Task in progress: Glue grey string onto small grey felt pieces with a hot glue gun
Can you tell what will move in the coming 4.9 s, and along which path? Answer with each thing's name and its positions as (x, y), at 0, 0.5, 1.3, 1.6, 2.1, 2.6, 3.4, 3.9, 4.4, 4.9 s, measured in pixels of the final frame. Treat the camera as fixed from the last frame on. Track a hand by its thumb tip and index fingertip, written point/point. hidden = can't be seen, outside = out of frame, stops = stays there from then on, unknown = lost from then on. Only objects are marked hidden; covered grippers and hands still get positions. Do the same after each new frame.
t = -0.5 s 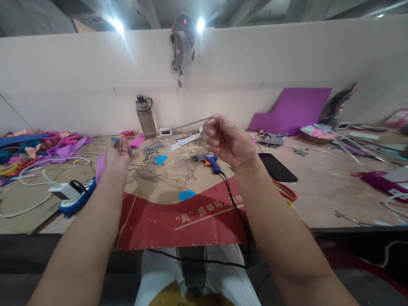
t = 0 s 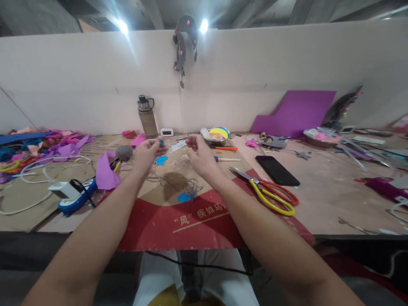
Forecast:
blue hot glue gun: (215, 159) (215, 159) (215, 159) (215, 159) (215, 159) (206, 160) (194, 140) (187, 145) stops
small blue-grey felt piece: (161, 144) (176, 150) (181, 154) (180, 153) (151, 136) (157, 142) (162, 145) (166, 146) stops
left hand: (161, 142)/(160, 143) (175, 151)/(174, 151) (180, 152)/(180, 154) (182, 154)/(179, 154) (152, 137)/(149, 139) (156, 141)/(155, 143) (162, 145)/(159, 147) (166, 145)/(164, 147) stops
right hand: (188, 149)/(186, 139) (175, 152)/(178, 150) (184, 150)/(184, 155) (182, 151)/(183, 156) (174, 159)/(172, 169) (208, 166)/(210, 166) (189, 153)/(189, 146) (185, 157)/(185, 149) stops

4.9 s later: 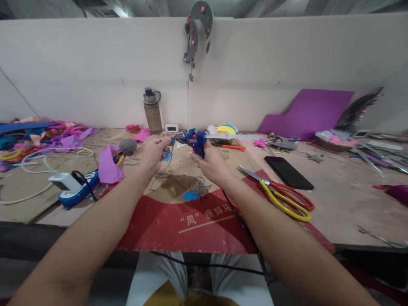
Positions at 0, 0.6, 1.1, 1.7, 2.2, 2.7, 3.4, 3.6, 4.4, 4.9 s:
blue hot glue gun: (196, 140) (195, 140) (197, 140) (196, 140) (196, 139) (196, 139) (213, 151) (215, 152) (228, 160) (228, 160)
small blue-grey felt piece: (173, 141) (172, 141) (173, 141) (172, 141) (171, 140) (172, 142) (172, 138) (175, 139) (186, 149) (187, 152)
left hand: (173, 140)/(170, 142) (172, 139)/(170, 142) (172, 140)/(169, 143) (172, 141)/(169, 143) (171, 140)/(168, 143) (173, 142)/(170, 144) (171, 138)/(168, 139) (173, 140)/(172, 141) (187, 147)/(183, 148) (188, 149)/(185, 150)
right hand: (193, 153)/(193, 144) (192, 154)/(192, 143) (193, 153)/(192, 143) (192, 153)/(192, 145) (193, 154)/(192, 146) (193, 154)/(192, 144) (212, 159)/(215, 160) unknown

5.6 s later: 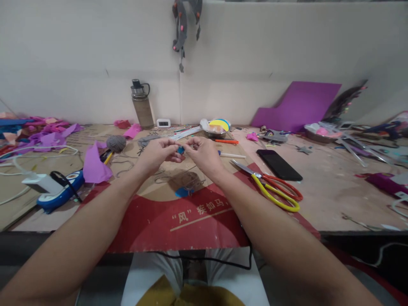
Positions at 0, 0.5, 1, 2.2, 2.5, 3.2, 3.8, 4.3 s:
blue hot glue gun: (219, 153) (219, 153) (219, 153) (219, 153) (219, 153) (219, 153) (219, 153) (211, 155)
small blue-grey felt piece: (181, 150) (179, 152) (177, 150) (181, 149) (178, 148) (178, 146) (168, 141) (164, 137)
left hand: (180, 148)/(181, 148) (179, 152)/(179, 152) (177, 149)/(176, 150) (183, 149)/(182, 146) (180, 145)/(178, 147) (178, 144)/(177, 146) (168, 138)/(166, 140) (161, 134)/(161, 137)
right hand: (184, 145)/(184, 149) (182, 149)/(182, 150) (183, 148)/(183, 150) (185, 147)/(185, 150) (183, 148)/(184, 146) (182, 145)/(186, 152) (178, 153)/(175, 159) (207, 158)/(212, 159)

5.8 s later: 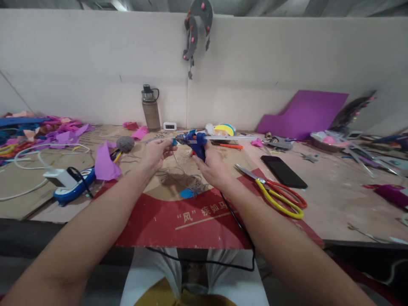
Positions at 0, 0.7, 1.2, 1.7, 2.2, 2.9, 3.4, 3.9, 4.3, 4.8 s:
blue hot glue gun: (197, 141) (196, 142) (207, 137) (211, 156) (224, 159) stops
small blue-grey felt piece: (175, 143) (175, 143) (171, 141) (179, 141) (183, 144) (186, 147) (188, 148) (193, 151) stops
left hand: (172, 140)/(172, 141) (174, 139)/(172, 142) (169, 138)/(168, 140) (175, 141)/(176, 142) (179, 144)/(180, 144) (185, 146)/(183, 144) (188, 148)/(186, 148) (191, 152)/(192, 148) (189, 151)/(188, 152) (190, 149)/(188, 152)
right hand: (196, 155)/(193, 145) (195, 155)/(193, 143) (202, 150)/(201, 141) (215, 151)/(217, 153) (184, 150)/(190, 145) (189, 146)/(191, 152) (191, 146)/(194, 152) (196, 148)/(196, 150) stops

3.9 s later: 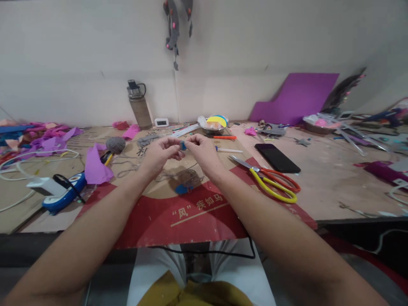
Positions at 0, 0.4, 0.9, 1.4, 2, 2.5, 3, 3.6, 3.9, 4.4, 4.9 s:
blue hot glue gun: (215, 149) (215, 149) (215, 149) (215, 149) (215, 149) (199, 149) (205, 144) (193, 130) (192, 132) stops
small blue-grey felt piece: (183, 146) (179, 148) (181, 147) (180, 149) (133, 120) (141, 124) (159, 130) (161, 132) stops
grey string: (186, 176) (185, 177) (184, 178) (184, 178) (169, 173) (174, 179) stops
left hand: (181, 148)/(182, 144) (179, 147)/(178, 149) (179, 145)/(179, 148) (181, 146)/(180, 149) (135, 124)/(133, 123) (139, 124)/(139, 126) (156, 130)/(157, 132) (159, 132)/(158, 136) stops
right hand: (186, 143)/(187, 146) (181, 146)/(182, 148) (183, 144)/(184, 147) (183, 147)/(185, 148) (166, 161)/(162, 166) (198, 138)/(199, 145) (204, 151)/(205, 149) (188, 146)/(187, 133) stops

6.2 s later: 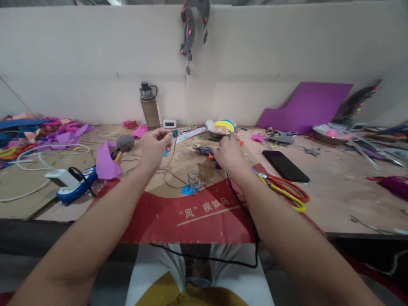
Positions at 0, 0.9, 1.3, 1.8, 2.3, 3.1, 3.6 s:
small blue-grey felt piece: (175, 133) (184, 140) (186, 141) (189, 144) (190, 148) (183, 144) (167, 133)
grey string: (183, 178) (190, 178) (191, 179) (192, 179) (193, 180) (193, 181) (192, 174)
left hand: (172, 134)/(172, 136) (183, 139)/(181, 137) (184, 139)/(183, 140) (188, 142)/(188, 143) (190, 148)/(192, 148) (181, 141)/(181, 143) (164, 130)/(163, 131)
right hand: (212, 147)/(216, 146) (191, 140)/(192, 144) (191, 140)/(192, 145) (192, 140)/(191, 143) (192, 145)/(192, 148) (190, 148)/(192, 152) (186, 148)/(185, 155)

